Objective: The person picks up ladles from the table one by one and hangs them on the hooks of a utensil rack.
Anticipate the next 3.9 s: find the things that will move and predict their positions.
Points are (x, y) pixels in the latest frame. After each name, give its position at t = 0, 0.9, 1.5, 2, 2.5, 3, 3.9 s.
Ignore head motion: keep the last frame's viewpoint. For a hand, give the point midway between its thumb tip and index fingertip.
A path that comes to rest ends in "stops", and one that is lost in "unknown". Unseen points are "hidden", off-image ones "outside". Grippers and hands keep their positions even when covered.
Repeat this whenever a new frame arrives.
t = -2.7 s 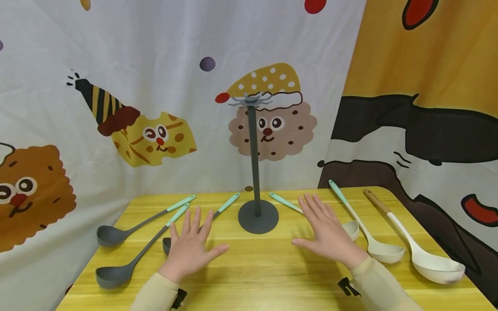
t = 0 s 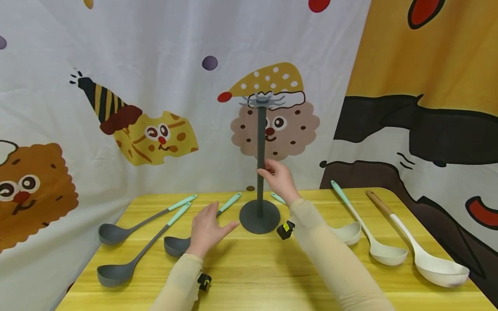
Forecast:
gray utensil rack: (261, 168) (272, 175) (277, 187) (274, 190) stops
left hand: (229, 213) (229, 211) (228, 209) (226, 208) (226, 208) (222, 215) (209, 226)
right hand: (259, 168) (269, 177) (274, 190) (271, 192) stops

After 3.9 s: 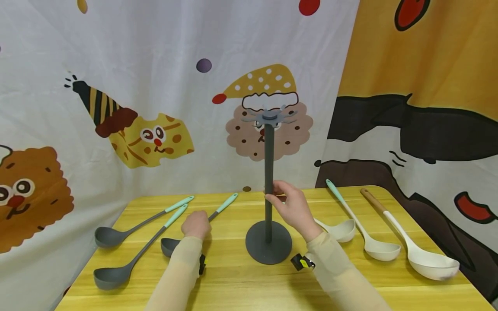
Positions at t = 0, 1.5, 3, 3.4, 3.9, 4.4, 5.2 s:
small gray ladle with mint handle: (210, 219) (213, 207) (227, 175) (230, 168) (237, 163) (242, 165) (249, 171)
left hand: (206, 226) (214, 212) (231, 181) (234, 175) (242, 173) (246, 174) (253, 179)

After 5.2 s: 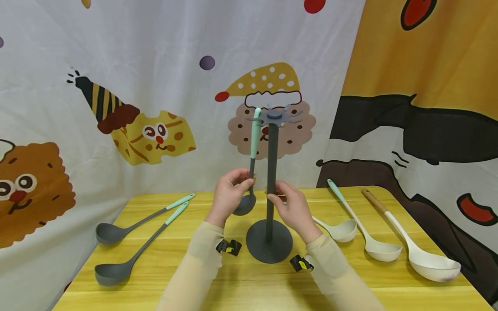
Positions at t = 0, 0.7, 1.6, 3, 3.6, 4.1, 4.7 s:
left hand: (256, 177) (250, 177) (241, 183) (219, 203) (201, 207) (189, 211) (181, 213)

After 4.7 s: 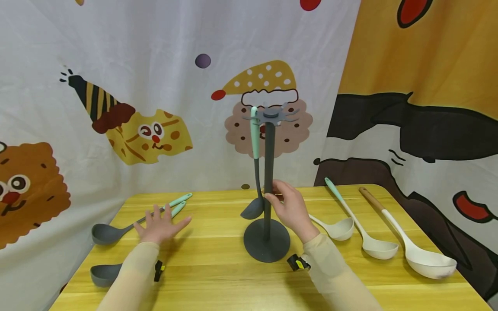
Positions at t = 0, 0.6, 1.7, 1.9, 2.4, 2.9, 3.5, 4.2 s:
large gray ladle with mint handle: (170, 215) (170, 215) (160, 227) (160, 228) (159, 228) (160, 228) (167, 221) (174, 217)
left hand: (178, 213) (170, 223) (156, 233) (156, 233) (155, 232) (155, 230) (166, 227) (177, 220)

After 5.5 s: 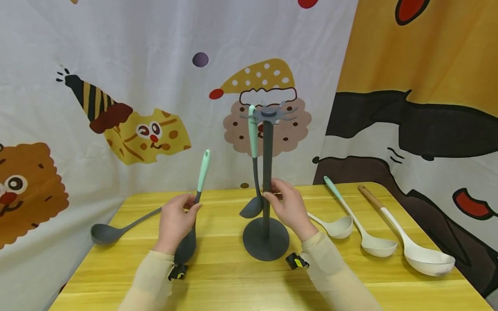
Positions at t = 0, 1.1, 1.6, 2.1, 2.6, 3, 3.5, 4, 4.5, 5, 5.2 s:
large gray ladle with mint handle: (195, 205) (210, 193) (216, 191) (224, 186) (230, 179) (237, 178) (248, 179) stops
left hand: (199, 204) (215, 193) (221, 192) (229, 188) (235, 181) (242, 180) (253, 181) stops

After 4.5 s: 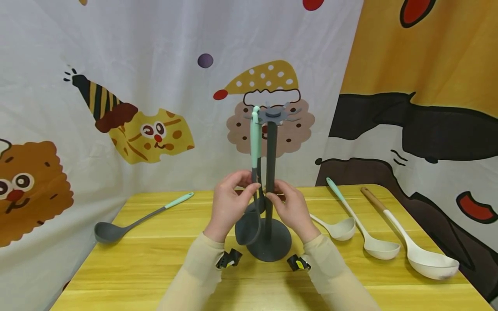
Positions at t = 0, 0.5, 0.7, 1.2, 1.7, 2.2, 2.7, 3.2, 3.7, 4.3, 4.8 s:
left hand: (259, 183) (258, 180) (258, 180) (256, 181) (243, 180) (234, 178) (223, 180) (213, 186) (200, 191) (186, 193) (176, 195)

